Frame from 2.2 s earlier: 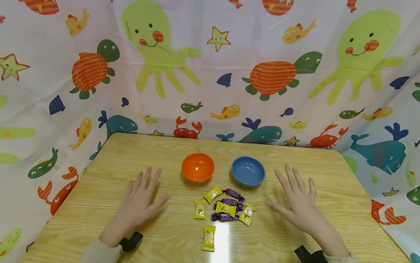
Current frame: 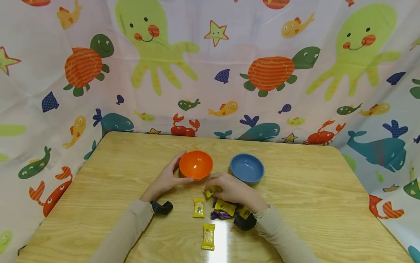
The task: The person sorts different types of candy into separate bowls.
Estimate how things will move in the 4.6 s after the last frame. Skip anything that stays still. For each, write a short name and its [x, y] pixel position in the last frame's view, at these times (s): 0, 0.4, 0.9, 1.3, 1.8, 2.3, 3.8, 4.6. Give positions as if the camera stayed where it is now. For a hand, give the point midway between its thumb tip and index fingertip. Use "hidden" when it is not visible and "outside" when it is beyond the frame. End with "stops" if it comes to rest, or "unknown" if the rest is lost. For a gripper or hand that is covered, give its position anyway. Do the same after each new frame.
yellow wrapped candy: [211, 191] [213, 176] [200, 161] [192, 162] [192, 165] [193, 167] [196, 165] [196, 165]
right hand: [209, 192] [210, 177] [199, 161] [194, 162] [195, 165] [191, 163] [199, 210] [198, 210]

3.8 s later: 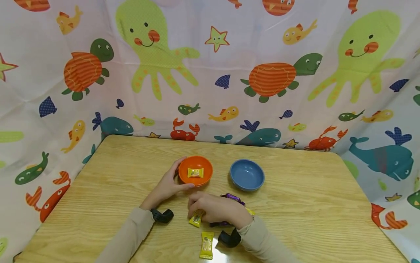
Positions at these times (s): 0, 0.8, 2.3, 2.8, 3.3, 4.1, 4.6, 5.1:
yellow wrapped candy: [196, 218] [194, 218] [192, 175] [191, 175] [192, 177] stops
right hand: [198, 217] [196, 216] [196, 178] [195, 177] [195, 176] [204, 226] [204, 248] [206, 248]

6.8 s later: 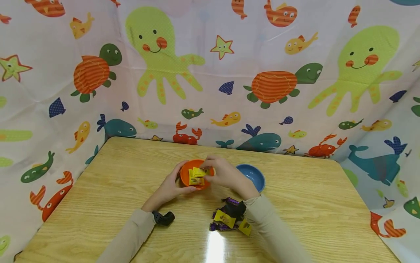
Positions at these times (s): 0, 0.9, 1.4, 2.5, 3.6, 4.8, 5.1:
yellow wrapped candy: [224, 218] [224, 218] [224, 218] [223, 218] [224, 207] [193, 174] [193, 176]
right hand: [203, 174] [198, 182] [201, 179] [225, 221] [225, 208] [198, 173] [198, 176]

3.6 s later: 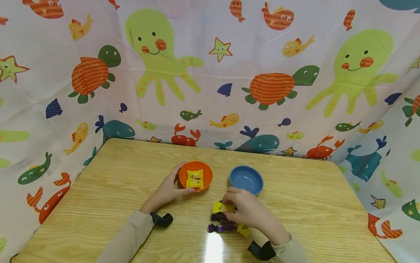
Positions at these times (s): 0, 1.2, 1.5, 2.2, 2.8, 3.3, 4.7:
yellow wrapped candy: [223, 207] [192, 175] [191, 177] stops
right hand: [224, 209] [197, 174] [196, 177] [196, 177] [214, 176] [239, 195] [251, 225]

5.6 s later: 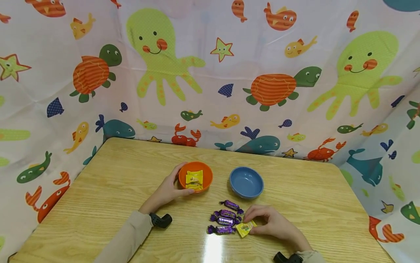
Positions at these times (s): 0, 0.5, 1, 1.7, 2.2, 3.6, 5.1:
yellow wrapped candy: [245, 228] [242, 216] [218, 182] [194, 170] [191, 175] [194, 173] [194, 173]
left hand: [192, 175] [193, 175] [192, 175] [192, 175] [192, 175] [185, 163] [234, 183]
right hand: [248, 224] [244, 214] [221, 181] [198, 171] [195, 174] [212, 179] [236, 211]

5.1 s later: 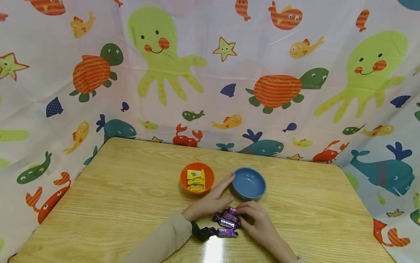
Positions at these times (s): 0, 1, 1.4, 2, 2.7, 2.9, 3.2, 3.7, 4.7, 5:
purple wrapped candy: [234, 211] [247, 178] [244, 182] [244, 184] stops
purple wrapped candy: [230, 217] [230, 217] [230, 217] [230, 217] [230, 217] [230, 217] [230, 217] [229, 217] [231, 215] [235, 208]
right hand: [238, 214] [249, 181] [246, 183] [246, 184] [243, 192] [241, 200] [237, 209] [232, 218] [234, 215] [239, 209]

